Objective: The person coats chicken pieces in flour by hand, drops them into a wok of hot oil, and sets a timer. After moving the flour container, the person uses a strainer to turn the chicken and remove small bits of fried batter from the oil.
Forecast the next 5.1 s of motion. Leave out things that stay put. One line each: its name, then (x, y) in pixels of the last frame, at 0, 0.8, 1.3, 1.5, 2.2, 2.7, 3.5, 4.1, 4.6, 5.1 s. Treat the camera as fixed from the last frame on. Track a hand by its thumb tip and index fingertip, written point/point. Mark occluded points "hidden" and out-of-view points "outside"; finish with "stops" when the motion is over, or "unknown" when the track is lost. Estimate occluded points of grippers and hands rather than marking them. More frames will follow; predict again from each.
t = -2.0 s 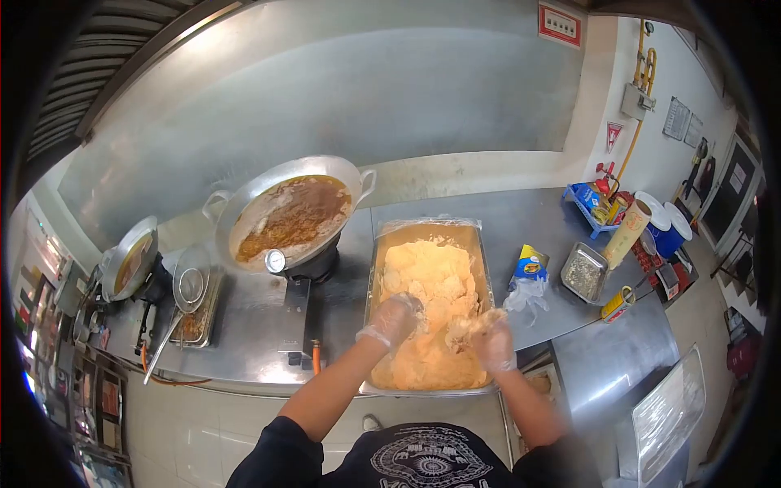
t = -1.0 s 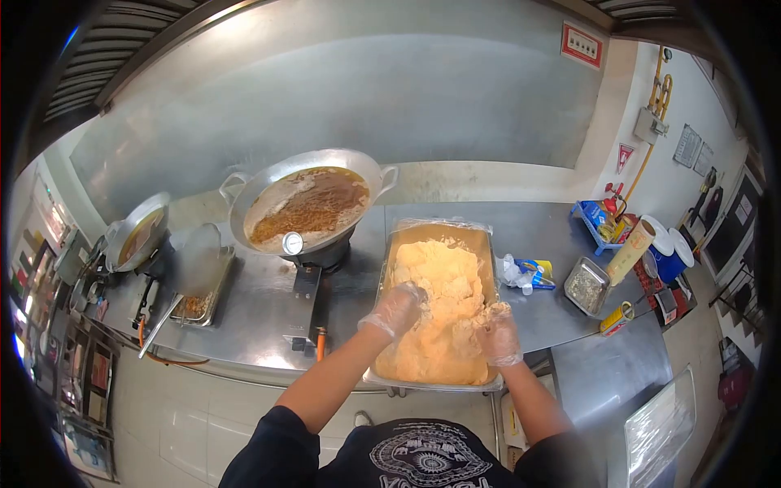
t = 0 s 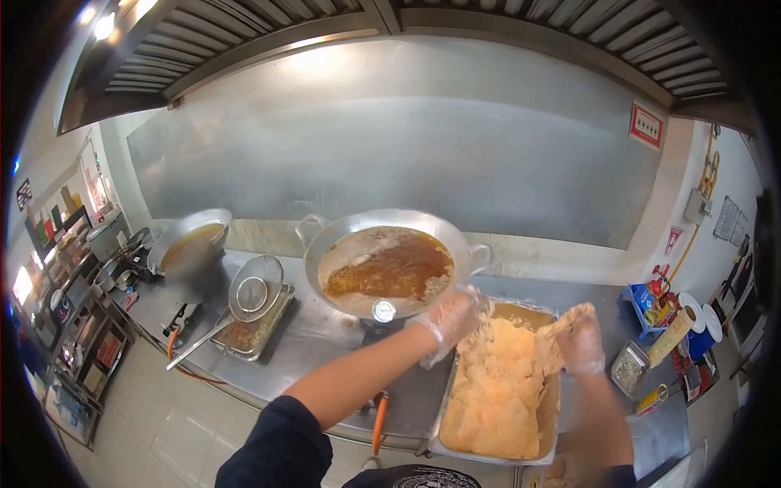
flour-coated chicken piece: (550, 345) (424, 288) hidden hidden hidden hidden hidden hidden hidden hidden
flour-coated chicken piece: (477, 334) (347, 292) hidden hidden hidden hidden hidden hidden hidden hidden
left hand: (475, 315)/(482, 311) (348, 283)/(359, 279) (320, 208)/(328, 195) (282, 238)/(280, 227) (352, 412)/(352, 418) (364, 406)/(361, 413) (350, 401)/(354, 407) (341, 400)/(341, 406) (351, 401)/(354, 409) (351, 403)/(355, 407)
right hand: (562, 334)/(569, 324) (435, 271)/(437, 265) (480, 182)/(491, 184) (563, 254)/(569, 251) (524, 415)/(527, 409) (521, 426)/(525, 421) (529, 425)/(534, 428) (531, 413)/(535, 416) (498, 359)/(504, 358) (498, 351)/(498, 350)

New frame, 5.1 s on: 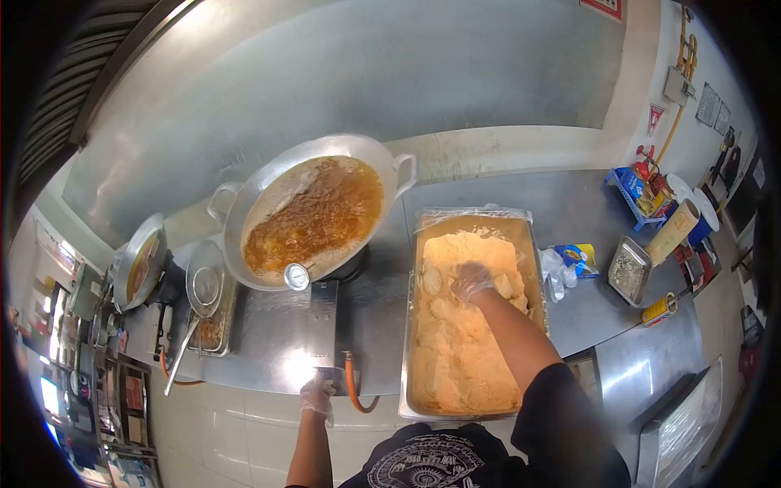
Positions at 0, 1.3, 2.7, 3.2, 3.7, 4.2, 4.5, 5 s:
flour-coated chicken piece: hidden (504, 286) (512, 293) (514, 304) (513, 299) (511, 299) (517, 306) (514, 307)
left hand: (318, 373)/(325, 375) (466, 302)/(448, 300) (463, 320)/(463, 315) (471, 319)/(467, 309) (482, 340)/(481, 333) (482, 330)/(482, 325) (460, 318)/(464, 309) (450, 317)/(452, 309)
right hand: (462, 279)/(463, 277) (516, 286)/(516, 282) (524, 294)/(526, 291) (524, 305)/(525, 302) (524, 305)/(523, 303) (520, 306)/(520, 303) (525, 308)/(525, 303) (525, 311)/(527, 303)

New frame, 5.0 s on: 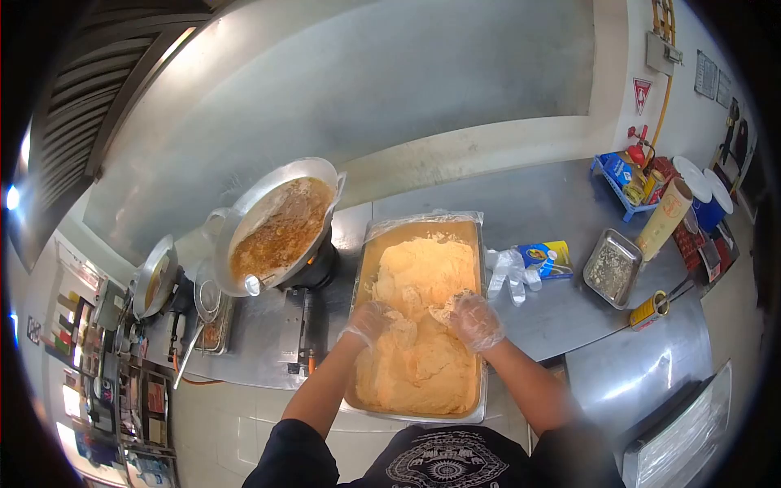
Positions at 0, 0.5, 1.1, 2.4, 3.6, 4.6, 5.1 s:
flour-coated chicken piece: (442, 312) (444, 312) (445, 312) (451, 335) (313, 225) hidden hidden
flour-coated chicken piece: (400, 326) (405, 317) (404, 317) (380, 331) (235, 243) hidden hidden
left hand: (388, 320)/(392, 313) (391, 306)/(387, 303) (385, 313)/(384, 311) (364, 325)/(361, 319) (223, 227)/(225, 226) (164, 253)/(166, 236) (384, 369)/(385, 351)
right hand: (454, 316)/(457, 308) (453, 315)/(457, 310) (456, 314)/(453, 310) (463, 329)/(465, 322) (314, 218)/(319, 209) (401, 259)/(401, 239) (433, 369)/(449, 360)

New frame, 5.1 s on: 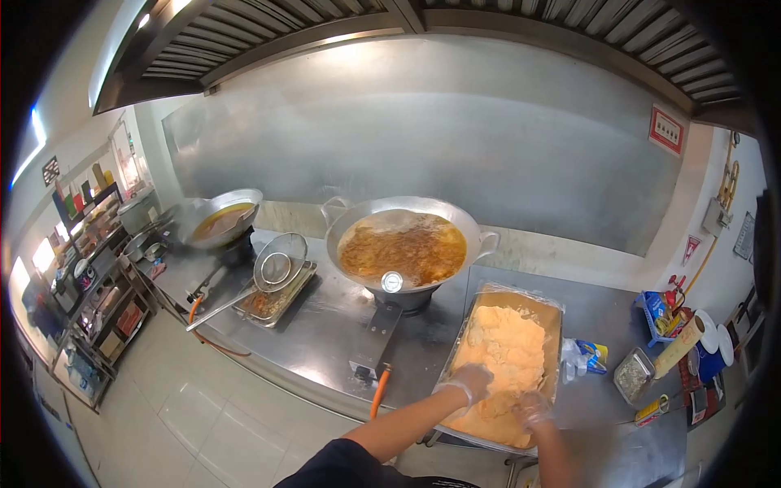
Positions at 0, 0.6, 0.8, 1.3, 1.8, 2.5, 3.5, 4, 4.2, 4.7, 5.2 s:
flour-coated chicken piece: hidden hidden hidden hidden hidden (541, 393) (547, 392) (549, 377) (547, 374) (543, 381) (555, 357)
flour-coated chicken piece: hidden hidden hidden hidden hidden hidden (519, 374) (514, 371) (514, 372) (514, 366) (503, 318)
left hand: (488, 393)/(489, 380) (481, 364)/(481, 363) (489, 355)/(489, 353) (501, 371)/(499, 361) (499, 379)/(505, 366) (507, 405)/(502, 389) (510, 368)/(504, 360) (505, 368)/(502, 356) (505, 364)/(503, 353) (507, 362)/(504, 351) (498, 295)/(496, 287)
right hand: (511, 407)/(522, 403) (532, 372)/(532, 372) (535, 372)/(535, 372) (542, 371)/(543, 373) (541, 386)/(546, 385) (542, 392)/(550, 388) (548, 389)/(551, 387) (550, 379)/(554, 376) (553, 374)/(554, 373) (550, 381)/(551, 381) (566, 348)/(568, 343)

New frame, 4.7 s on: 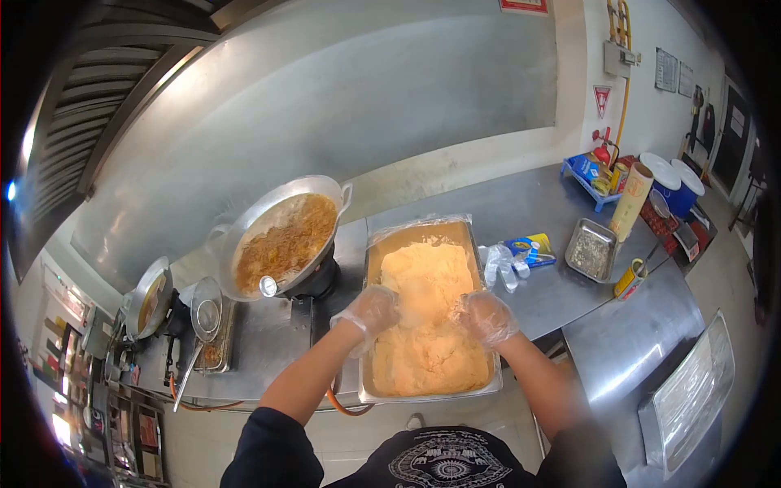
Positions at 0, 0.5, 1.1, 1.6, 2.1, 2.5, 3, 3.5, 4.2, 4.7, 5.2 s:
flour-coated chicken piece: (456, 316) (454, 286) (280, 221) (315, 219) (308, 209) hidden hidden hidden hidden hidden hidden
flour-coated chicken piece: (406, 317) (343, 285) (209, 257) (228, 260) (224, 256) hidden hidden hidden hidden hidden hidden
left hand: (401, 314)/(397, 302) (336, 260)/(336, 250) (211, 239)/(214, 238) (224, 253)/(227, 252) (208, 231)/(207, 228) (170, 224)/(169, 220) (253, 290)/(254, 281) (400, 332)/(392, 316) (420, 323)/(414, 311) (423, 333)/(420, 322) (413, 356)/(411, 344)
right hand: (463, 314)/(467, 312) (460, 272)/(464, 265) (281, 201)/(289, 194) (313, 204)/(317, 200) (304, 195)/(303, 194) (283, 161)/(283, 162) (424, 255)/(427, 252) (452, 338)/(459, 328) (456, 350)/(459, 328) (453, 340)/(455, 323) (456, 321)/(459, 315)

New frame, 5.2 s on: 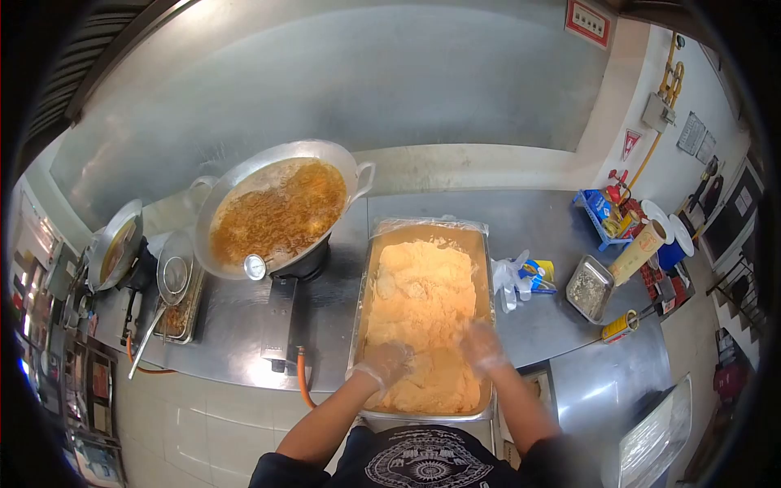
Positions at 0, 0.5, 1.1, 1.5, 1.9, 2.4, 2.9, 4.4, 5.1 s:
flour-coated chicken piece: hidden hidden hidden (460, 327) (458, 336) (464, 337) (466, 336) (467, 294) (399, 235)
flour-coated chicken piece: hidden hidden hidden (415, 355) (421, 349) (409, 340) (399, 325) (261, 243) (205, 236)
left hand: (411, 371)/(409, 358) (405, 364)/(400, 352) (408, 365)/(402, 355) (412, 358)/(407, 349) (415, 348)/(413, 339) (407, 332)/(402, 318) (393, 313)/(389, 298) (241, 225)/(240, 208) (200, 225)/(206, 211)
right hand: (459, 340)/(462, 333) (456, 324)/(454, 320) (466, 349)/(466, 348) (474, 328)/(473, 328) (472, 338)/(473, 338) (474, 338)/(474, 339) (476, 335)/(476, 335) (490, 279)/(487, 273) (423, 217)/(430, 198)

